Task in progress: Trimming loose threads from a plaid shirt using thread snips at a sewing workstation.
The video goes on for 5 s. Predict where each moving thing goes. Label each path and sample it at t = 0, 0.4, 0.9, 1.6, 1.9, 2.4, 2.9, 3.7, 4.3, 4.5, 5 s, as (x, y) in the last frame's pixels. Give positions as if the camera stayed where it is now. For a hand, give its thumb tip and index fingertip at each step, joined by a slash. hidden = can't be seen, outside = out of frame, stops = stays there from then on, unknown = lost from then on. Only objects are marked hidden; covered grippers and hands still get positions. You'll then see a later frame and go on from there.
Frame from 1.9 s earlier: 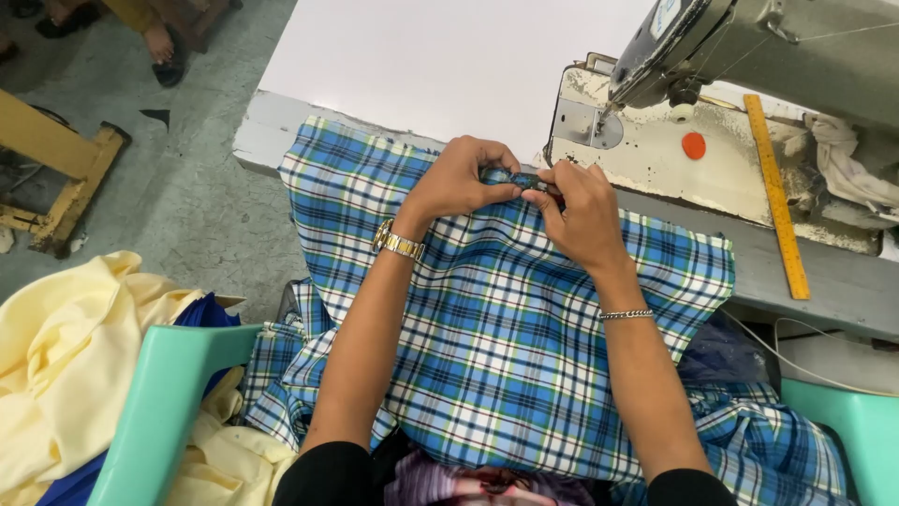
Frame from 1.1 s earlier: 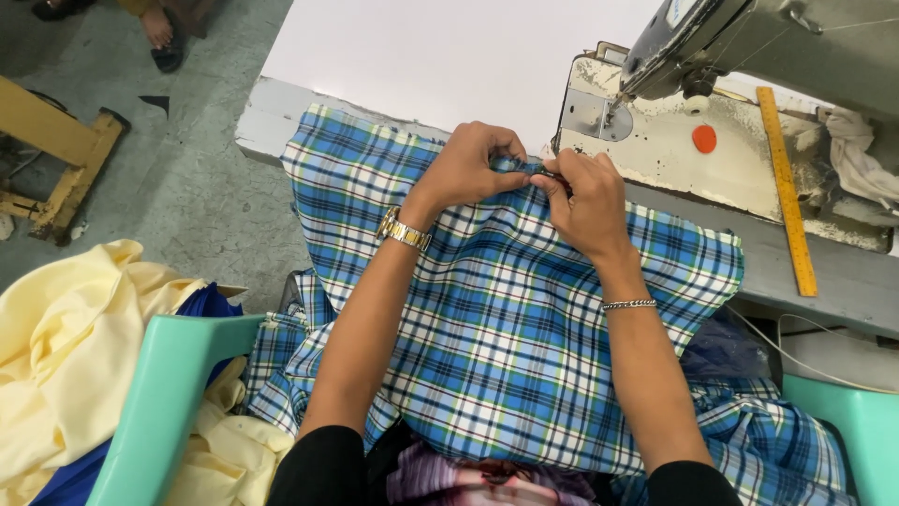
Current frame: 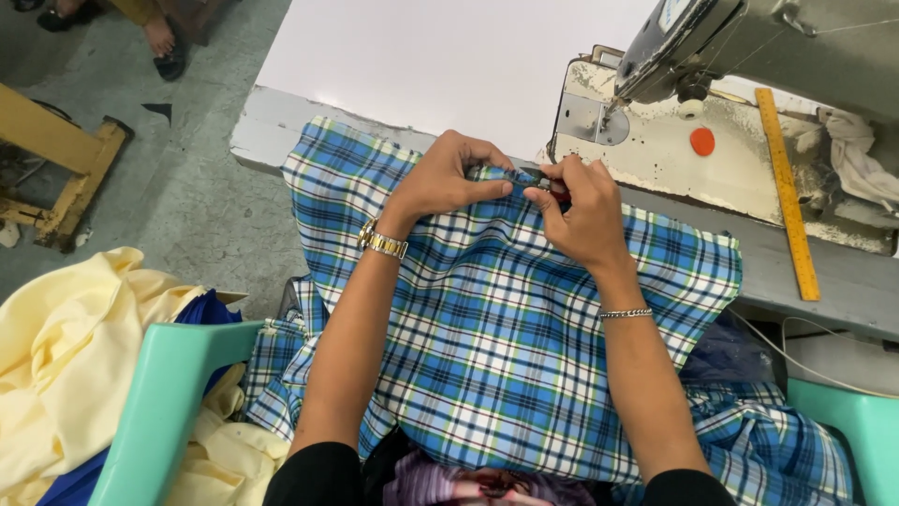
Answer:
blue plaid shirt: (508, 318) (507, 317) (506, 319) (506, 319) (505, 320) (505, 319) (505, 319) (504, 319) (530, 329) (530, 327) (524, 327)
red and black thread snips: (552, 184) (547, 184) (546, 187) (545, 186) (551, 187) (543, 188) (542, 188) (548, 184) (616, 202) (615, 186) (571, 192)
left hand: (511, 190)/(515, 179) (515, 195)/(518, 183) (514, 192)/(518, 182) (516, 193)/(515, 184) (514, 189)/(515, 182) (518, 196)/(520, 184) (517, 196)/(514, 191) (519, 197)/(514, 191) (551, 208)/(554, 201) (547, 203)/(552, 197) (539, 204)/(547, 198)
right hand: (525, 189)/(546, 177) (521, 190)/(538, 181) (521, 191)/(540, 182) (520, 192)/(540, 181) (523, 190)/(548, 179) (516, 193)/(537, 180) (515, 193)/(536, 182) (521, 189)/(541, 175) (591, 202)/(601, 192) (587, 191)/(611, 175) (543, 202)/(568, 185)

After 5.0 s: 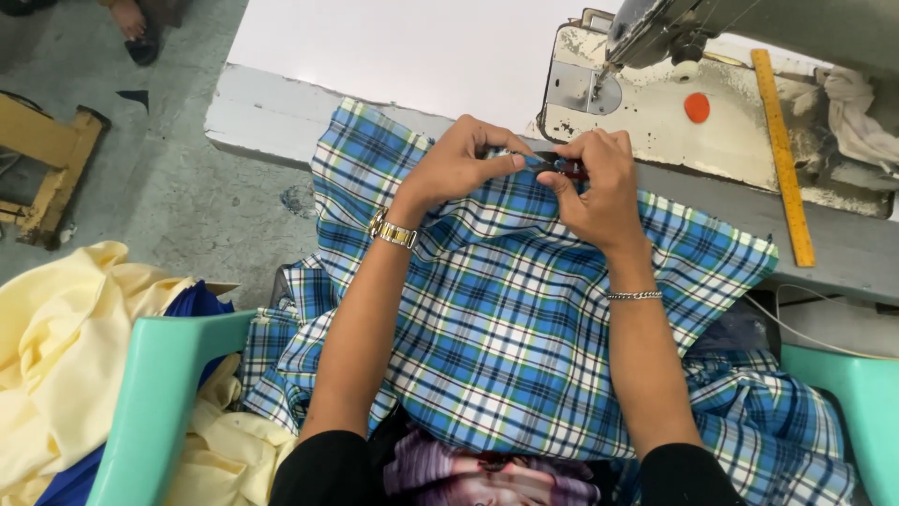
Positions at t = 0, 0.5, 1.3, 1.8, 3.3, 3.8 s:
blue plaid shirt: (517, 304) (517, 304) (516, 305) (516, 305) (451, 357) (453, 375)
red and black thread snips: (562, 164) (560, 168) (562, 170) (559, 172) (369, 265) (376, 273)
left hand: (529, 177)/(537, 171) (529, 181)/(537, 174) (531, 182)/(535, 176) (532, 182)/(530, 181) (324, 325)/(341, 310) (336, 326)/(349, 334)
right hand: (534, 175)/(558, 157) (530, 173)/(555, 159) (535, 171)/(556, 163) (532, 172)/(554, 166) (361, 290)/(366, 264) (363, 318)/(345, 278)

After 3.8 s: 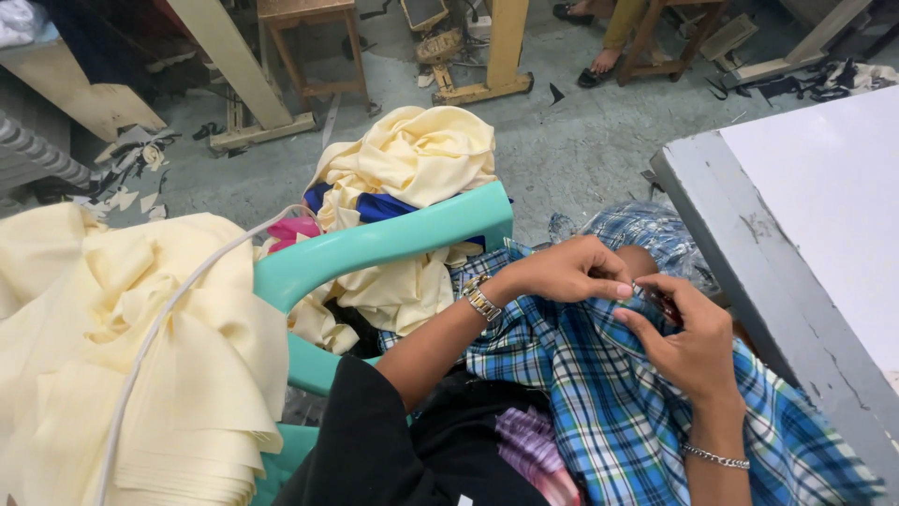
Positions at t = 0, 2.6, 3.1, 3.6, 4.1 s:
blue plaid shirt: (632, 410) (695, 371) (701, 397) (711, 432) (747, 414)
red and black thread snips: (663, 304) hidden outside outside outside
left hand: (634, 294)/(614, 308) (797, 295)/(797, 312) (847, 358)/(829, 359) (851, 336)/(835, 337) (876, 331)/(873, 336)
right hand: (617, 314)/(638, 284) (863, 435)/(883, 426) (891, 364)/(883, 367) (843, 478)/(864, 500) outside

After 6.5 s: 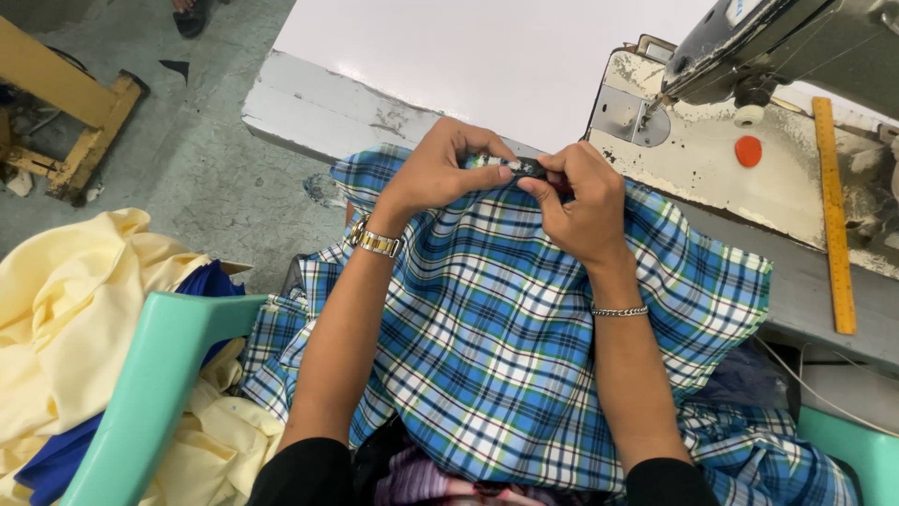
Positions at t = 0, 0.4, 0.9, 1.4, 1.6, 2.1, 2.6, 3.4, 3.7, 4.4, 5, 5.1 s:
left hand: (517, 172)/(527, 167) (517, 169)/(527, 163) (515, 174)/(523, 167) (521, 176)/(522, 177) (520, 177)/(523, 177) (521, 179)/(525, 181) (517, 174)/(520, 179) (518, 181)/(519, 181) (518, 182)/(518, 182) (516, 190)/(519, 188) (514, 191)/(513, 193) (515, 191)/(514, 194)
right hand: (520, 175)/(543, 166) (523, 174)/(544, 170) (522, 175)/(546, 171) (525, 174)/(543, 173) (524, 173)/(542, 175) (522, 175)/(540, 175) (520, 177)/(541, 172) (517, 177)/(538, 177) (519, 178)/(537, 180) stops

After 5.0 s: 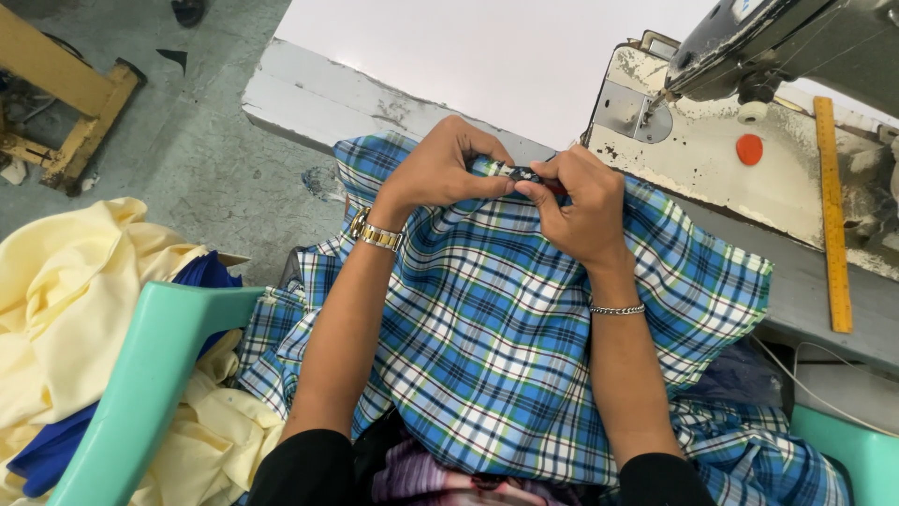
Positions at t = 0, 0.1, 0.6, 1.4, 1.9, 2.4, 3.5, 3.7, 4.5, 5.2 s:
blue plaid shirt: (508, 312) (508, 312) (508, 311) (506, 311) (507, 312) (504, 311) (520, 315) (527, 319) (541, 319) (535, 314)
red and black thread snips: (538, 179) (538, 178) (535, 178) (532, 179) (531, 181) (570, 172) (570, 188) (599, 207) (601, 163) (599, 171)
left hand: (516, 183)/(516, 185) (517, 183)/(517, 186) (518, 184)/(515, 185) (512, 184)/(506, 187) (513, 189)/(503, 190) (522, 170)/(515, 176) (498, 177)/(487, 162) (528, 179)/(524, 155) (571, 179)/(565, 180) (559, 158)/(567, 165)
right hand: (516, 180)/(533, 172) (518, 178)/(533, 173) (517, 179)/(533, 173) (513, 184)/(526, 172) (514, 183)/(526, 176) (531, 172)/(540, 140) (533, 198)/(538, 153) (564, 215)/(567, 162) (596, 159)/(578, 143) (575, 173)/(591, 156)

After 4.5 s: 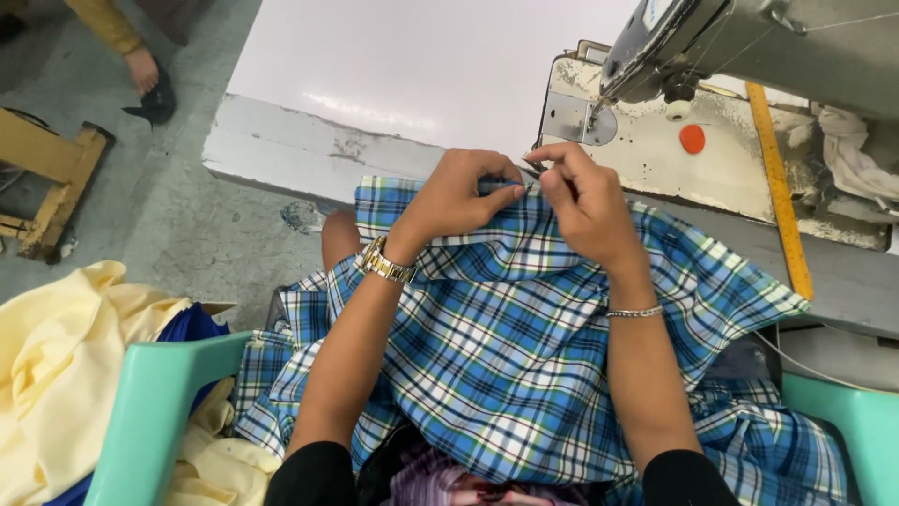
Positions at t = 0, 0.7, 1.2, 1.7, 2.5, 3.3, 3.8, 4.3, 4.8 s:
red and black thread snips: (551, 174) (551, 182) (547, 185) (545, 189) (546, 191) (546, 195) stops
left hand: (525, 193)/(520, 195) (512, 175)/(520, 180) (511, 181)/(520, 187) (507, 178)/(518, 191) (509, 183)/(521, 191) (514, 194)/(518, 198) stops
right hand: (544, 173)/(528, 158) (529, 187)/(541, 168) (524, 189)/(533, 172) (521, 195)/(531, 175) (524, 191)/(537, 187) (522, 198)/(538, 191) (522, 196)/(537, 187) (522, 195)/(536, 191) (517, 201)/(533, 191)

